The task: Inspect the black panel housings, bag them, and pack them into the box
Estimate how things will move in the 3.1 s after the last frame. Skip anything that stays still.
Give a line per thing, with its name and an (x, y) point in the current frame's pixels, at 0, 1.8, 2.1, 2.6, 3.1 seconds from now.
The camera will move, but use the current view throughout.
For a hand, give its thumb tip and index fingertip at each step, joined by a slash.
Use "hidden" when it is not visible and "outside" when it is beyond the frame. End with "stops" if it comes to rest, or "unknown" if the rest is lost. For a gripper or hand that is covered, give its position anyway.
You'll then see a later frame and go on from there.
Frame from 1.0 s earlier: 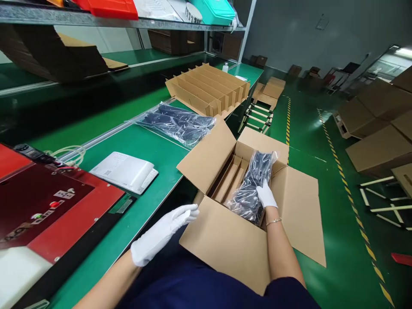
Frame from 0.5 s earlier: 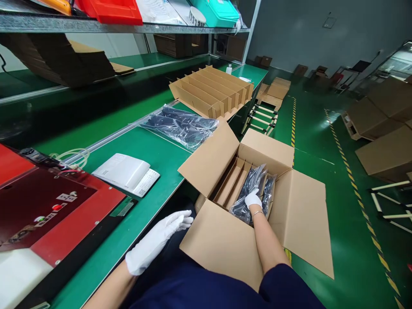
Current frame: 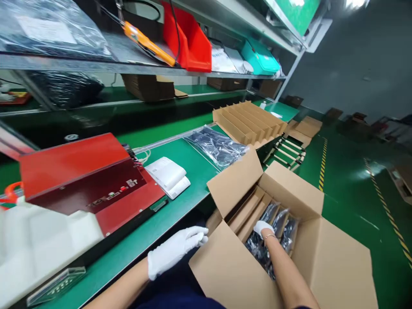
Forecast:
bagged black panel housing: (263, 230) (240, 233) stops
bagged black panel housing: (212, 149) hidden (198, 171) (198, 198) (209, 191)
left hand: (204, 233)/(209, 232) (185, 230)/(194, 226) (187, 208)/(182, 186) (188, 227)/(190, 216) (191, 230)/(191, 229)

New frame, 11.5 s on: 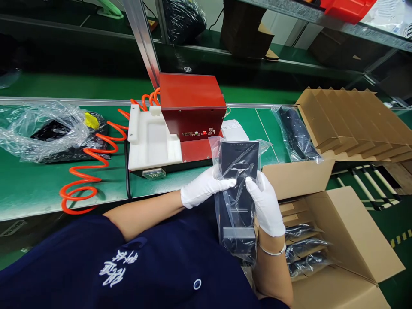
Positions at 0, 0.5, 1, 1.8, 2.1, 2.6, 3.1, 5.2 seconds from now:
bagged black panel housing: (237, 196) (233, 195) (231, 198) (228, 193) (228, 198) (230, 196) (232, 187) (259, 135)
left hand: (244, 182)/(247, 160) (240, 181)/(242, 164) (240, 190)/(243, 166) (234, 186)/(236, 166) (238, 193)/(240, 168) (238, 189)/(240, 165) (231, 162)/(234, 148) (231, 199)/(233, 194)
right hand: (245, 176)/(243, 169) (246, 178)/(252, 168) (240, 167)/(251, 152) (230, 175)/(252, 151) (230, 173)/(257, 152) (240, 172)/(254, 150) (254, 223)/(246, 201) (268, 130)/(264, 132)

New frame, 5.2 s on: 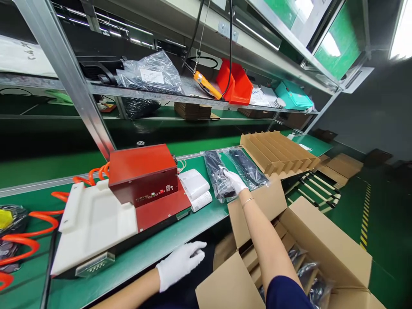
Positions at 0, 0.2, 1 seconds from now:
left hand: (204, 254)/(207, 247) (199, 258)/(202, 253) (204, 269)/(209, 261)
right hand: (221, 171)/(219, 172) (224, 173)/(225, 173) (243, 179)/(249, 178)

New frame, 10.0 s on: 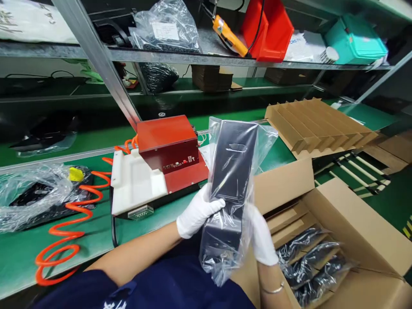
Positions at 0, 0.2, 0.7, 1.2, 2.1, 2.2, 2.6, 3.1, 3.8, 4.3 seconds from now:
bagged black panel housing: (230, 196) (231, 198) (231, 204) (229, 203) (227, 204) (227, 205) (227, 205) (229, 203) (227, 198) (260, 197)
left hand: (229, 201)/(227, 184) (228, 210)/(223, 196) (229, 223)/(224, 208) (224, 219)/(222, 199) (221, 224)/(224, 201) (221, 225)/(224, 202) (226, 223)/(225, 203) (229, 224)/(226, 201) (227, 217)/(223, 199) (248, 217)/(242, 196)
right hand: (255, 206)/(247, 197) (263, 197)/(264, 181) (248, 170)/(262, 152) (254, 176)/(257, 153) (245, 188)/(251, 166) (245, 189)/(252, 168) (252, 180)/(247, 187) (255, 176)/(250, 186) (250, 182)/(250, 181) (261, 257)/(259, 235)

